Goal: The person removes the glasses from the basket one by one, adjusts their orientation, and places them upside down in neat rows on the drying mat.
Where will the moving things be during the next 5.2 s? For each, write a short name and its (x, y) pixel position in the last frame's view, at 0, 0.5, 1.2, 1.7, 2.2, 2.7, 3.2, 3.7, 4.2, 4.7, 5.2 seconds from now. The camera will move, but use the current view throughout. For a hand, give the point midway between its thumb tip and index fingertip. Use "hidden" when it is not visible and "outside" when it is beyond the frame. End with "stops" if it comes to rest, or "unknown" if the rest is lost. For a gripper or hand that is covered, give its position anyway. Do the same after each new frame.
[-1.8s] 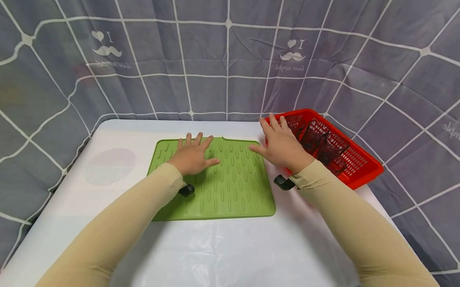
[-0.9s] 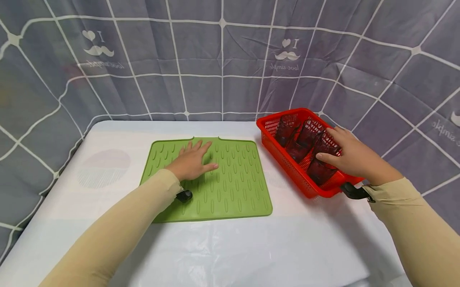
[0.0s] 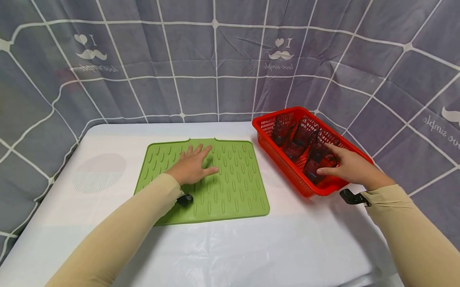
blue-gray drinking glass: (320, 165) (320, 165) (320, 165) (320, 161) (322, 148) (304, 139) (266, 143) (233, 151) (223, 153) (218, 154) (215, 154)
left hand: (212, 157) (208, 164) (206, 169) unknown
right hand: (319, 157) (316, 160) (315, 161) (318, 156) (321, 143) (306, 133) (267, 137) (236, 145) (229, 148) (228, 150) (227, 153)

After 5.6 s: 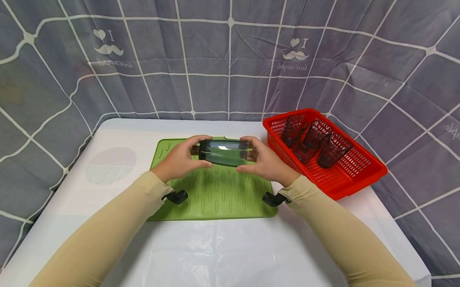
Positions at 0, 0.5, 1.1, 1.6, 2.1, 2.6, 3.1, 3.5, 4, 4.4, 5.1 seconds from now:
blue-gray drinking glass: (224, 152) (221, 151) (219, 150) (219, 151) (218, 152) (218, 153) (218, 152) (211, 149) (196, 145) (188, 144) (174, 142)
left hand: (210, 152) (206, 148) (204, 146) (204, 147) (205, 147) (206, 148) (207, 147) (201, 144) (191, 139) (183, 134) (172, 129)
right hand: (235, 155) (233, 154) (231, 154) (230, 155) (228, 158) (227, 159) (227, 158) (236, 151) (255, 139) (276, 131) (307, 127)

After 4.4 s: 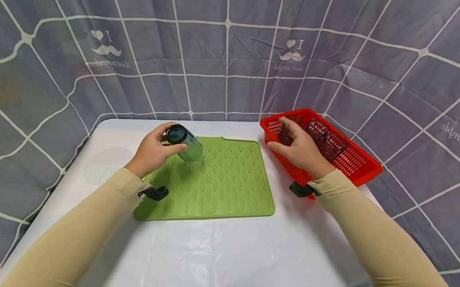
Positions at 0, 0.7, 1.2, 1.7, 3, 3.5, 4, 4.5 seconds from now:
blue-gray drinking glass: (185, 143) (172, 142) (169, 139) (167, 140) (168, 143) stops
left hand: (181, 134) (169, 129) (166, 127) (164, 127) (165, 131) stops
right hand: (272, 131) (304, 127) (306, 133) (306, 135) (302, 144) stops

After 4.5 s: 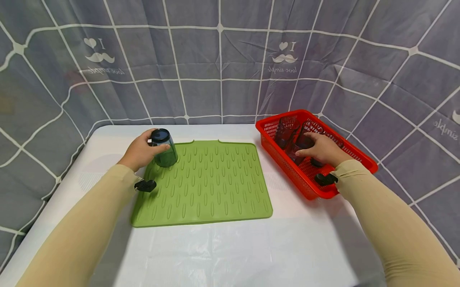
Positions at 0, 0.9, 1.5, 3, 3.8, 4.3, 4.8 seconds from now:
blue-gray drinking glass: (301, 147) (301, 146) (301, 145) (279, 132) (247, 144) (230, 153) (224, 155)
left hand: (162, 136) (161, 133) (163, 127) (185, 133) (202, 146) (213, 156) (215, 163)
right hand: (297, 144) (296, 144) (298, 139) (278, 127) (251, 138) (235, 147) (233, 149)

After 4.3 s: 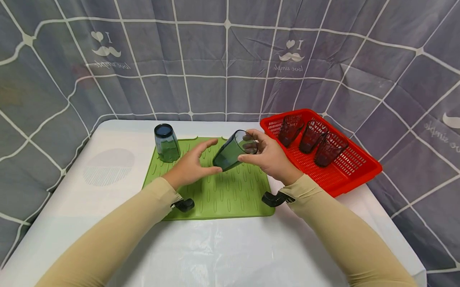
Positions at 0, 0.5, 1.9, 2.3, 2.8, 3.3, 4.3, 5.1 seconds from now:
blue-gray drinking glass: (235, 151) (229, 153) (226, 151) (224, 148) (222, 144) (218, 141) (208, 137) (206, 143)
left hand: (218, 153) (219, 160) (214, 154) (213, 151) (209, 147) (207, 141) (201, 135) (201, 138)
right hand: (240, 145) (238, 147) (241, 148) (247, 142) (266, 131) (282, 128) (298, 151) (295, 171)

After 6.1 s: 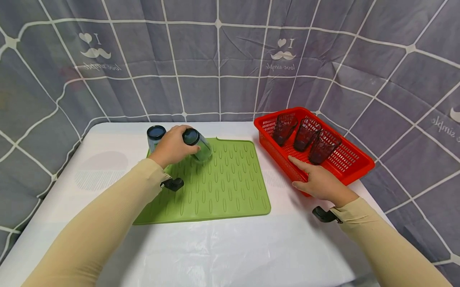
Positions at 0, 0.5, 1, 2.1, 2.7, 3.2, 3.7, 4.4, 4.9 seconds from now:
left hand: (194, 139) (189, 136) (189, 136) (189, 130) (188, 132) (188, 131) (188, 131) (187, 130) (186, 129)

